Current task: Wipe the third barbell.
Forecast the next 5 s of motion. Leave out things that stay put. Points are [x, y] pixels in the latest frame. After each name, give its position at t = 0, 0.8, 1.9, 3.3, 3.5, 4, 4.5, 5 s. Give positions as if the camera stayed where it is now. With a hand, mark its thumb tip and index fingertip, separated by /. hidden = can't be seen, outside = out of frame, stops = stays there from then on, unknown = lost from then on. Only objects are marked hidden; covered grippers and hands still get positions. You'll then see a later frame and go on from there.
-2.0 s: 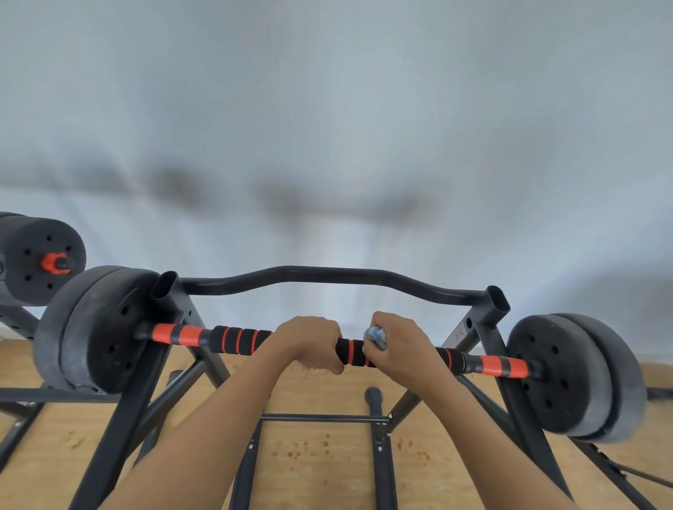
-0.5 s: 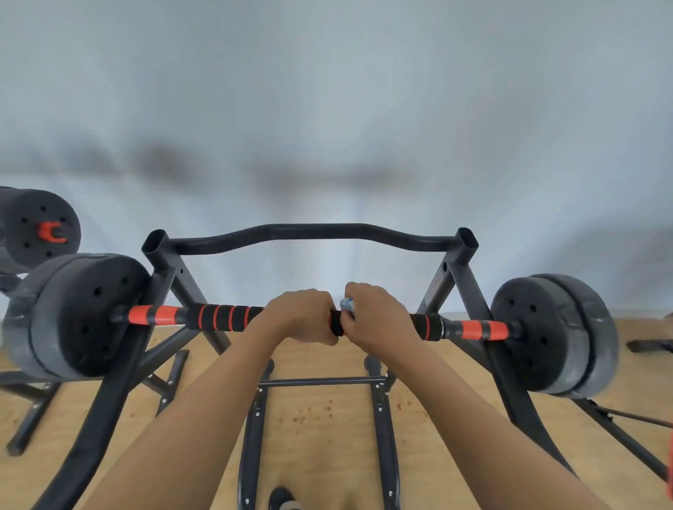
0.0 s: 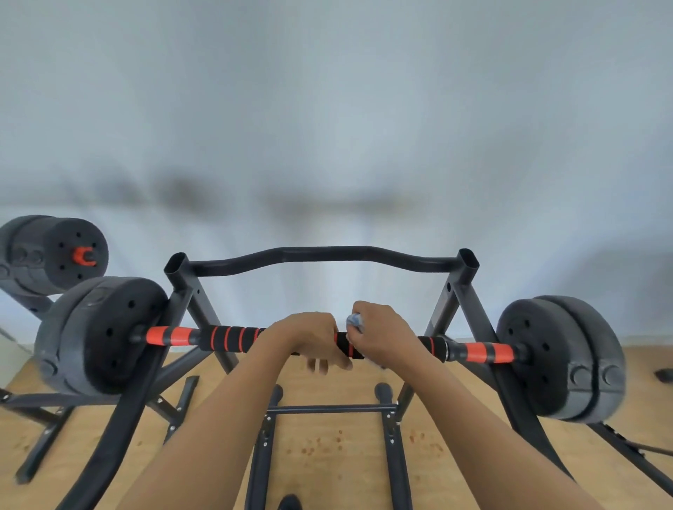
barbell with black and red grip and gray plates: [330, 344] [328, 353] [329, 386] [333, 382] [331, 380] [336, 371] [333, 361] [334, 351]
blue and white cloth: [355, 322] [353, 334] [353, 369] [376, 364] [371, 366] [376, 356] [374, 352] [373, 337]
left hand: [350, 365]/[334, 358] [340, 360]/[327, 359] [335, 386]/[336, 383] [340, 391]/[335, 386] [345, 377]/[339, 378] [354, 374]/[351, 372] [362, 381]/[350, 372] [359, 364]/[353, 356]
right hand: [350, 320]/[353, 326] [346, 335]/[354, 337] [345, 367]/[352, 366] [369, 366]/[358, 359] [374, 373]/[356, 359] [374, 359]/[361, 352] [380, 355]/[364, 349] [376, 338]/[363, 336]

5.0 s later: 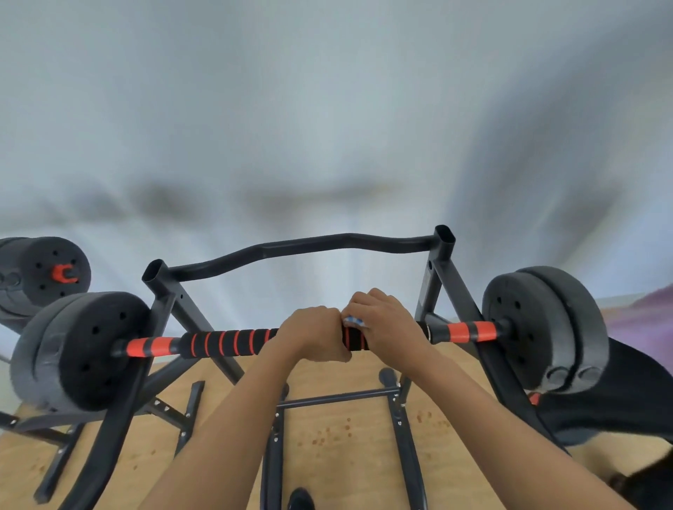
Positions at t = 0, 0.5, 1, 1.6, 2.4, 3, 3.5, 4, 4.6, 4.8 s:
barbell with black and red grip and gray plates: [318, 340] [316, 336] [316, 327] [315, 323] [314, 324] [313, 327] [311, 339] [308, 347] [306, 357] [304, 361]
blue and white cloth: [354, 322] [353, 316] [355, 312] [354, 308] [383, 319] [365, 310] [364, 321] [364, 323] [365, 329] [364, 333]
left hand: [343, 349]/[336, 342] [337, 330]/[330, 334] [339, 332]/[331, 325] [334, 341]/[326, 335] [350, 346]/[336, 345] [342, 331]/[332, 329] [339, 355]/[328, 350] [329, 347]/[323, 350] [334, 357]/[326, 359] [333, 355]/[331, 354]
right hand: [357, 322]/[344, 321] [351, 318]/[340, 316] [348, 312]/[342, 315] [356, 308]/[343, 307] [360, 304]/[369, 316] [355, 308]/[363, 311] [353, 318]/[361, 319] [355, 320]/[363, 323] [357, 328]/[364, 331] [355, 331]/[362, 334]

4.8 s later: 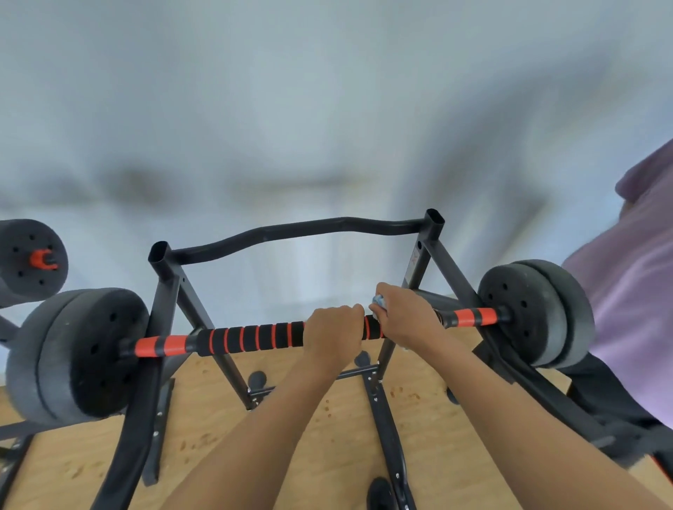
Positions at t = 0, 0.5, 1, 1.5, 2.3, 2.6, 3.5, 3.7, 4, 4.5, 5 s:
barbell with black and red grip and gray plates: [324, 331] [327, 340] [330, 351] [330, 359] [329, 349] [332, 348] [337, 330] [336, 324] [335, 319] [336, 310] [333, 306]
blue and white cloth: [380, 302] [381, 308] [386, 321] [404, 294] [406, 323] [405, 321] [398, 306] [395, 302] [389, 294] stops
left hand: [350, 324]/[350, 323] [356, 329]/[354, 334] [360, 351]/[352, 350] [376, 360]/[363, 355] [386, 362]/[363, 352] [389, 347]/[377, 341] [378, 328]/[369, 329] [383, 335]/[370, 330] [371, 314]/[364, 315] [368, 312]/[360, 306] [372, 312]/[364, 307]
right hand: [371, 301]/[378, 303] [386, 319]/[384, 313] [388, 328]/[390, 326] [400, 289]/[407, 285] [404, 325]/[396, 327] [403, 323]/[395, 324] [400, 314]/[391, 311] [395, 308]/[388, 306] [394, 304]/[383, 299] [392, 296]/[383, 290] [397, 297]/[380, 290]

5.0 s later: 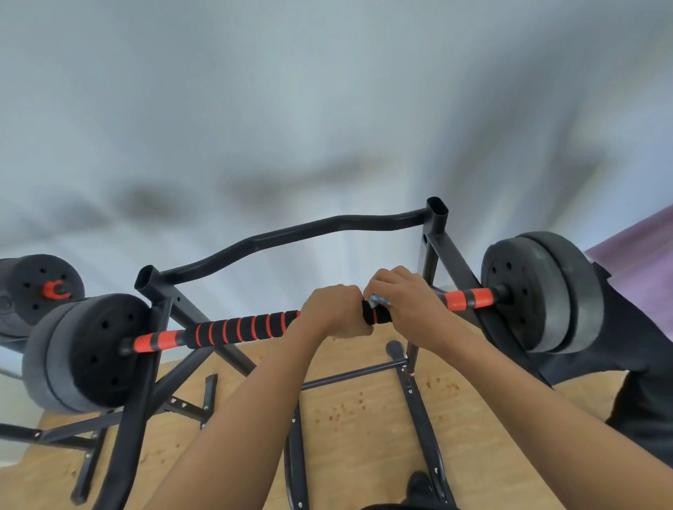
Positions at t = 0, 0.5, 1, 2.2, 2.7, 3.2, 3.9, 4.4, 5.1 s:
barbell with black and red grip and gray plates: [322, 320] [326, 313] [321, 311] [317, 313] [318, 324] [318, 335] [317, 348] [319, 359] [318, 376]
blue and white cloth: [377, 301] [377, 290] [370, 292] [396, 293] [401, 307] [398, 313] [387, 311] [403, 330] [405, 322]
left hand: [366, 323]/[356, 318] [364, 305]/[357, 307] [366, 323]/[358, 310] [365, 306]/[355, 304] [365, 324]/[358, 323] [380, 345]/[365, 332] [372, 346]/[365, 339] [384, 357]/[377, 348] [404, 375]/[376, 365]
right hand: [390, 307]/[368, 301] [388, 295]/[370, 294] [385, 295]/[365, 286] [384, 282]/[393, 289] [383, 297]/[391, 301] [378, 303]/[386, 303] [376, 309]/[385, 311] [386, 318]/[395, 324] [387, 314]/[399, 319]

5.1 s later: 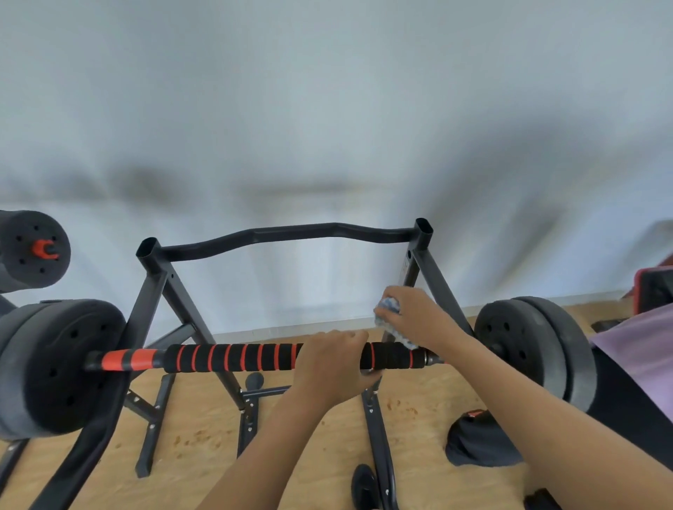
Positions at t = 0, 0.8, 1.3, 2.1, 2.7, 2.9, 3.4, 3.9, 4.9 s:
barbell with black and red grip and gray plates: [305, 355] [307, 355] [310, 344] [309, 332] [309, 322] [310, 321] [311, 311] [309, 307] [306, 303]
blue and white cloth: [389, 317] [404, 334] [401, 322] [395, 308] [391, 300] [389, 301] [386, 296] [386, 291] [413, 307]
left hand: [383, 362]/[359, 351] [378, 360]/[360, 349] [373, 354]/[363, 347] [375, 332]/[364, 326] [374, 321]/[365, 319] [375, 323]/[368, 314] [379, 309]/[363, 314] [376, 320]/[367, 314] [382, 319]/[361, 316]
right hand: [375, 307]/[384, 313] [394, 331]/[390, 337] [393, 323]/[386, 326] [391, 313]/[384, 313] [389, 302]/[383, 307] [390, 302]/[382, 306] [390, 298]/[381, 299] [388, 289]/[380, 293] [395, 286]/[399, 283]

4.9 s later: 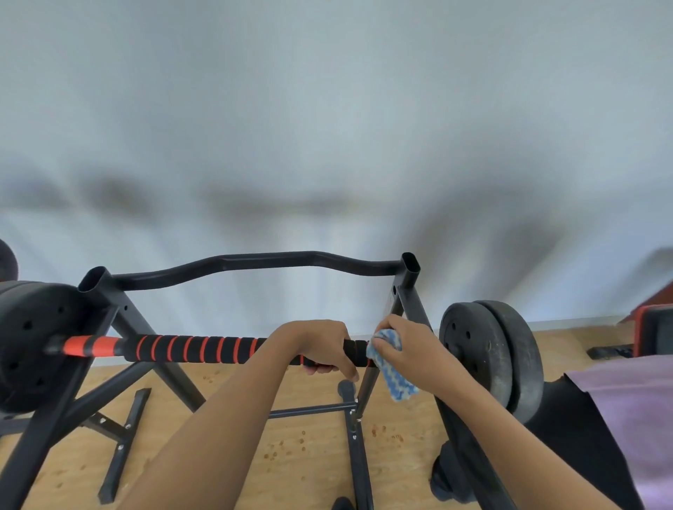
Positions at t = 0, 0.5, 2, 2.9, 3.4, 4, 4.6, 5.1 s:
barbell with black and red grip and gray plates: [269, 351] [272, 351] [266, 376] [264, 395] [265, 402] [263, 430] [251, 448] [257, 448]
blue and white cloth: [390, 364] [382, 357] [385, 382] [382, 397] [385, 407] [386, 419] [395, 439] [438, 414]
left hand: [355, 374]/[333, 368] [355, 370]/[337, 362] [357, 383]/[347, 373] [350, 393]/[345, 394] [353, 405]/[347, 394] [352, 443]/[359, 417] [361, 445]/[355, 431] [366, 451]/[357, 430]
right hand: [370, 338]/[377, 333] [365, 342]/[375, 340] [371, 360]/[380, 368] [373, 376]/[383, 387] [373, 386]/[380, 391] [373, 399]/[383, 411] [378, 421]/[389, 431] [422, 390]/[420, 377]

